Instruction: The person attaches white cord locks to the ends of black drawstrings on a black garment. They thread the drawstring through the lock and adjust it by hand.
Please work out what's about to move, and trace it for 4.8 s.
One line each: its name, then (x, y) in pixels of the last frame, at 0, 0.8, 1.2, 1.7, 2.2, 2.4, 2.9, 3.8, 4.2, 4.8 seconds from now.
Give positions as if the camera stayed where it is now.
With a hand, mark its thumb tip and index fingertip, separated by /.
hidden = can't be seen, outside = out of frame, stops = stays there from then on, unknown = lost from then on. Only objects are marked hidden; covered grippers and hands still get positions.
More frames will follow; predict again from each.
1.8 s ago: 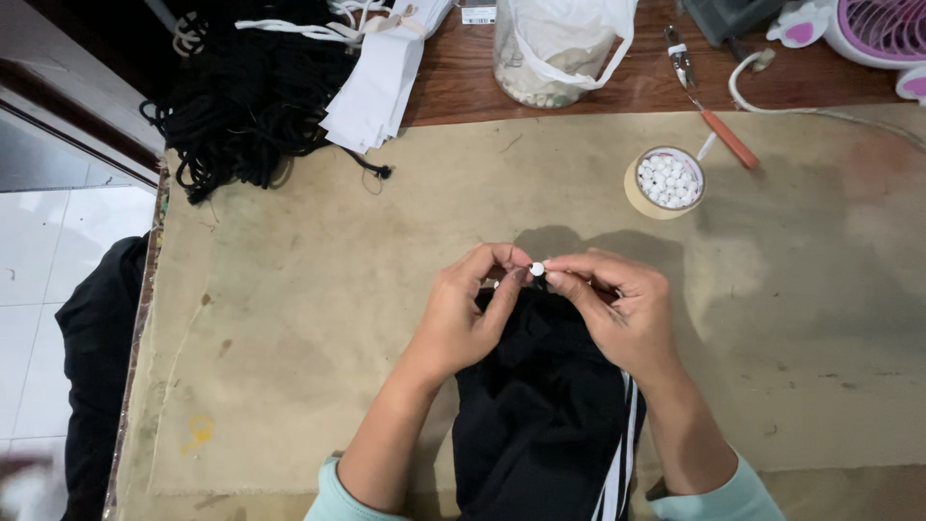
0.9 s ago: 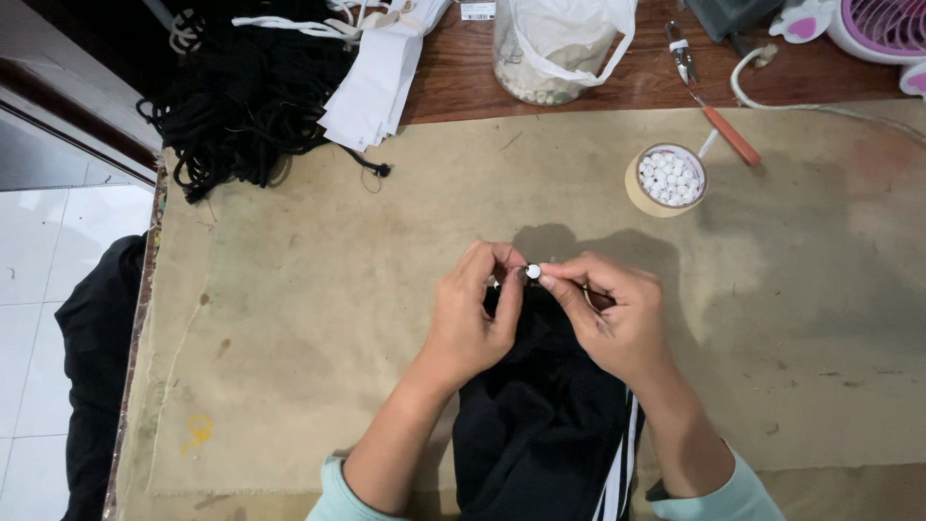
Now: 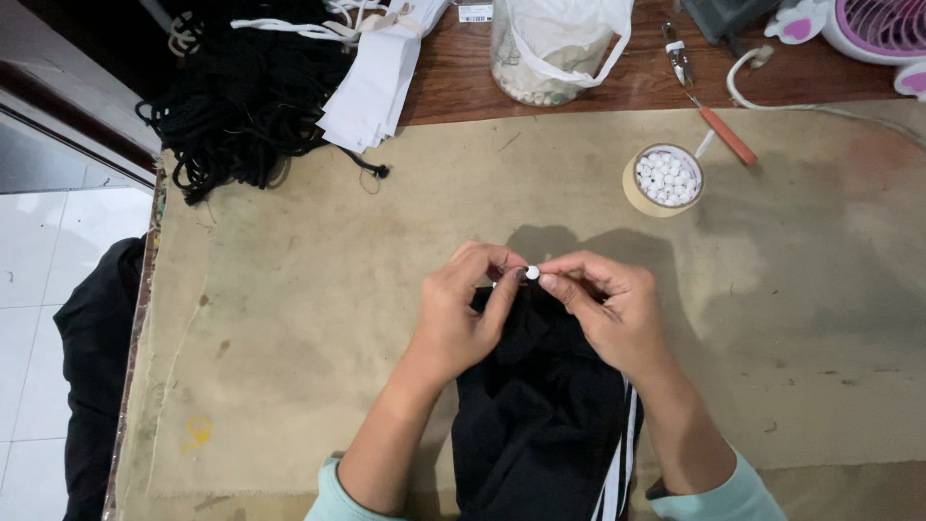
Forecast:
white cord lock bead: (532, 272) (516, 250) (508, 254) (493, 249) (479, 246) stops
long metal threading needle: hidden (551, 266) (630, 262) stops
black drawstring: (525, 275) (529, 264) (526, 270) (543, 272) (547, 251) (551, 259) (537, 278) (540, 281) (548, 283) (547, 283)
left hand: (520, 270)/(525, 271) (517, 258)/(520, 245) (510, 259)/(515, 249) (487, 251)/(494, 254) (472, 253)/(478, 239) (470, 239)/(473, 216) (526, 264)/(533, 266) (544, 287)/(518, 297) (555, 301)/(538, 292) (540, 285)/(552, 280)
right hand: (544, 278)/(538, 274) (560, 262)/(538, 244) (579, 257)/(576, 253) (546, 265)/(550, 257) (594, 240)/(580, 227) (604, 235)/(583, 242) (541, 297)/(544, 268) (559, 260)/(559, 290) (563, 262)/(562, 301) (559, 258)/(561, 299)

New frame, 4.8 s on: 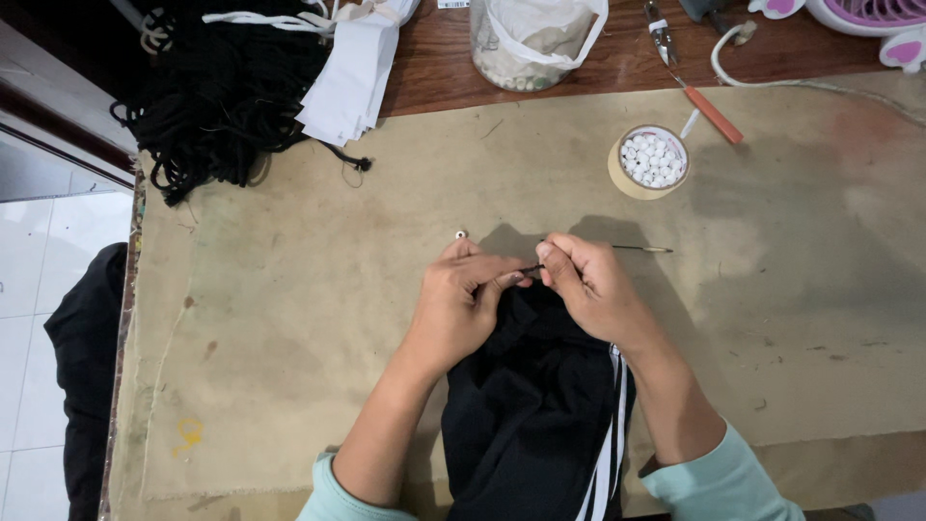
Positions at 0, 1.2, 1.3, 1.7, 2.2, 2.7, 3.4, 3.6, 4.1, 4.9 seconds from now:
black drawstring: (531, 269) (523, 268) (522, 268) (521, 268) (520, 267) (519, 267) (530, 275) (527, 273) (513, 281) (513, 259)
left hand: (523, 271)/(535, 266) (547, 287)/(530, 278) (544, 287)/(531, 274) (534, 288)/(535, 288) (547, 301)/(531, 292) (544, 292)/(523, 285) (543, 293)/(514, 290) (528, 275)/(517, 287) (502, 256)/(480, 301) (459, 251)/(453, 221)
right hand: (543, 244)/(546, 285) (529, 266)/(529, 296) (527, 263)/(531, 296) (535, 267)/(536, 299) (526, 280)/(521, 294) (522, 274)/(518, 298) (543, 256)/(543, 300) (532, 260)/(538, 297) (511, 279)/(504, 270) (521, 253)/(520, 257)

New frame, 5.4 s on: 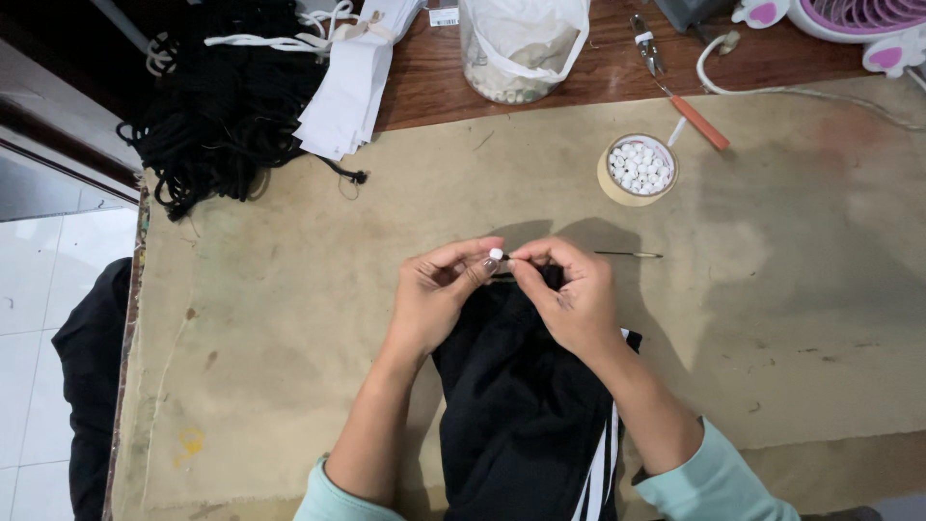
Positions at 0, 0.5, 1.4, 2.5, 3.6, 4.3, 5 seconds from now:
white cord lock bead: (495, 255) (500, 257) (503, 257) (468, 248) (468, 251) (468, 256) (463, 261)
long metal threading needle: (612, 253) (612, 253) (612, 253) (480, 256) (478, 263) (477, 265) (472, 270)
left hand: (501, 261)/(498, 239) (508, 268)/(500, 251) (510, 263)/(500, 247) (476, 252)/(471, 236) (475, 256)/(471, 242) (476, 257)/(473, 241) (473, 256)/(475, 249)
right hand: (516, 263)/(512, 260) (514, 260)/(510, 262) (507, 264)/(516, 262) (517, 271)/(507, 261) (504, 277)/(493, 269) (500, 278)/(492, 269) (496, 275)/(486, 279)

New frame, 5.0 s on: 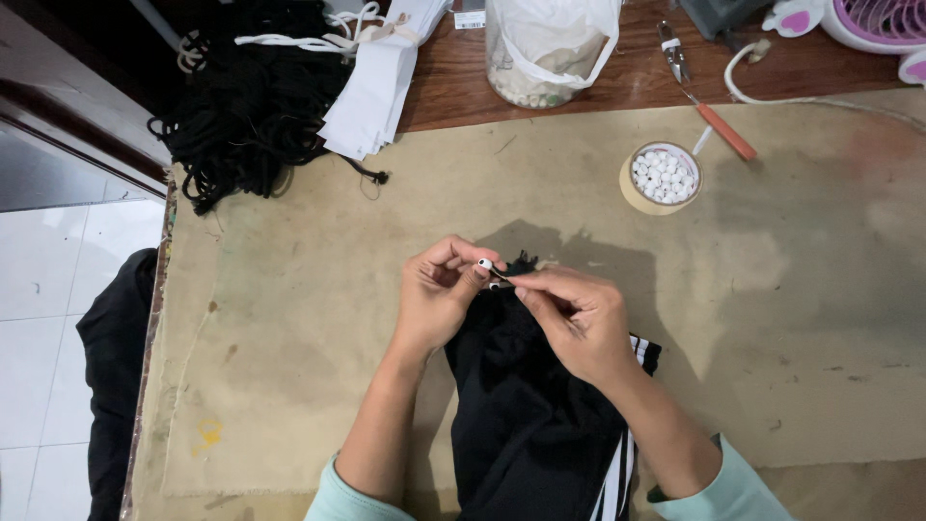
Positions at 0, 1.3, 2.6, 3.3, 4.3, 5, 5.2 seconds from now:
white cord lock bead: (485, 265) (502, 253) (519, 269) (538, 277) (550, 264) (477, 267) (480, 281)
long metal threading needle: (501, 276) hidden (634, 259) stops
black drawstring: (512, 268) (526, 263) (541, 279) (551, 280) (523, 271) (498, 274) (508, 281)
left hand: (494, 260)/(496, 253) (497, 258)/(503, 225) (505, 269)/(507, 268) (510, 268)/(514, 268) (507, 284)/(516, 269) (438, 235)/(451, 229) (468, 244)/(475, 237)
right hand: (517, 280)/(507, 284) (525, 272)/(531, 296) (561, 262)/(561, 219) (521, 281)/(523, 266) (538, 270)/(545, 257) (533, 290)/(534, 283) (541, 286)/(542, 278)

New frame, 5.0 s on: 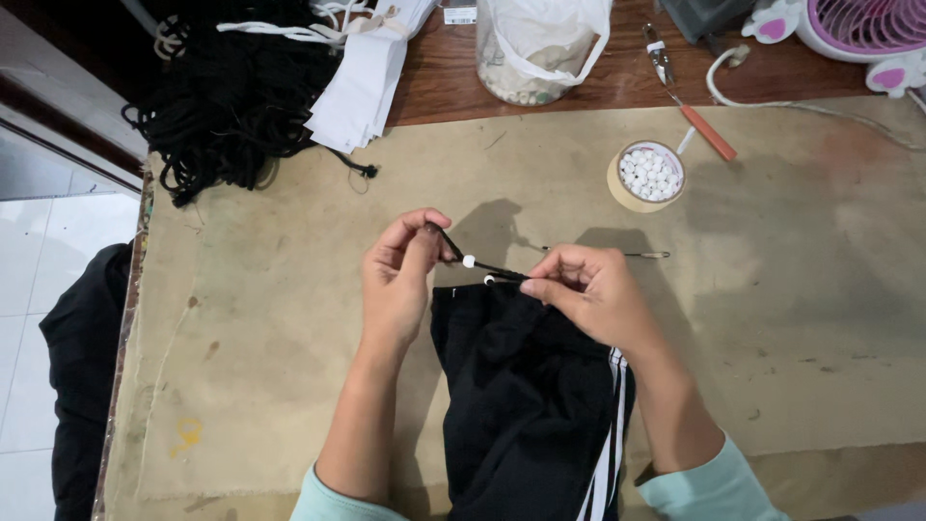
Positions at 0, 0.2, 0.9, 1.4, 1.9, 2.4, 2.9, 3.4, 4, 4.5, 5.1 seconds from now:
white cord lock bead: (469, 262) (472, 276) (503, 285) (508, 284) (514, 284) hidden hidden hidden hidden hidden hidden
black drawstring: (491, 269) (500, 276) (495, 261) (506, 270) (498, 257) (518, 276) (519, 269) (514, 264) (504, 281) (499, 311) (515, 260)
left hand: (430, 229)/(444, 223) (460, 239)/(468, 232) (481, 243)/(504, 231) (472, 242)/(485, 224) (493, 261)/(493, 233) (516, 282)/(535, 253) (521, 273)/(528, 284) (508, 255)/(513, 266) (509, 294)/(502, 300) (505, 321)/(504, 320) (513, 263)/(516, 258)
right hand: (525, 285)/(526, 278) (532, 281)/(533, 274) (484, 304)/(501, 248) (531, 262)/(529, 252) (493, 309)/(512, 256) (519, 279)/(526, 284) (528, 257)/(544, 290) (521, 267)/(524, 269) (516, 284)/(522, 302) (497, 308)/(508, 327) (529, 268)/(527, 269)

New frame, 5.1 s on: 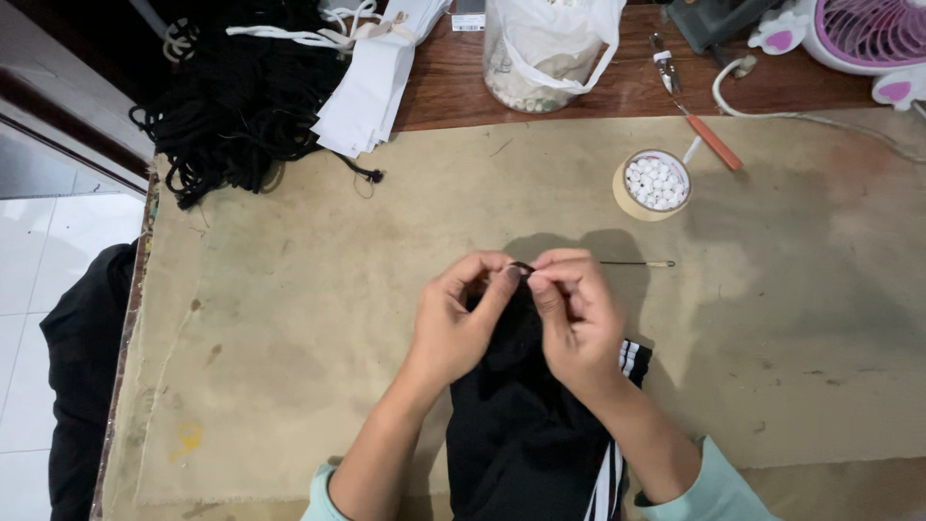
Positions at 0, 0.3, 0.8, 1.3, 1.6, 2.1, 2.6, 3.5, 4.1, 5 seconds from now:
black drawstring: (522, 268) (526, 267) (552, 281) (550, 281) (546, 280) (536, 276) (533, 269) (533, 269) (529, 270) (545, 277)
left hand: (521, 271)/(524, 266) (523, 271)/(525, 269) (550, 287)/(552, 279) (543, 282)/(547, 281) (542, 285)/(548, 281) (533, 277)/(537, 275) (527, 273)/(529, 273) (526, 274)/(531, 273) (527, 270)/(531, 278) (536, 284)/(542, 274)
right hand: (537, 277)/(535, 277) (535, 280)/(533, 280) (575, 264)/(557, 282) (563, 257)/(552, 268) (549, 261)/(548, 265) (548, 270)/(528, 269) (544, 266)/(532, 265) (542, 264)/(542, 266) (542, 261)/(532, 265) (549, 267)/(556, 269)

